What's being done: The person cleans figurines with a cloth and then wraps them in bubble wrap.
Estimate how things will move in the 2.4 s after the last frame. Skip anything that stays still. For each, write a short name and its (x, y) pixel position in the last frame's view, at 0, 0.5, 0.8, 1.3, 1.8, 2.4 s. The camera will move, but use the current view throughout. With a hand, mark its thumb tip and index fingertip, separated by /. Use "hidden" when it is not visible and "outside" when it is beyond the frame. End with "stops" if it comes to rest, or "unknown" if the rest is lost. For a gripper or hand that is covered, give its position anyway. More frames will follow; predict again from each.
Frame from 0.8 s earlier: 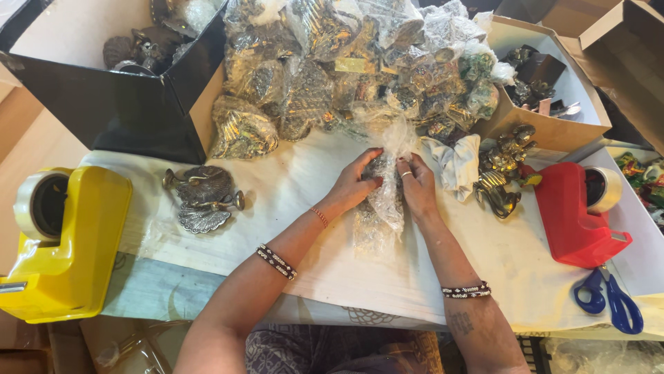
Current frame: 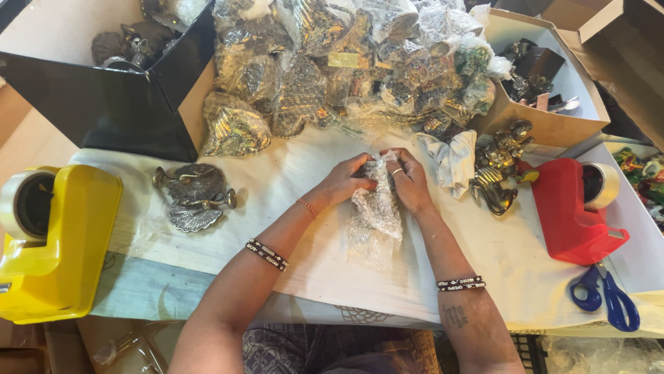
left hand: (377, 187)/(378, 172) (381, 188)/(377, 151) (383, 187)/(377, 155) (383, 187)/(381, 159) (382, 187)/(383, 160) (377, 184)/(377, 164)
right hand: (390, 164)/(383, 157) (394, 148)/(381, 151) (392, 153)/(387, 155) (405, 147)/(384, 142) (422, 140)/(405, 139) (407, 144)/(395, 156)

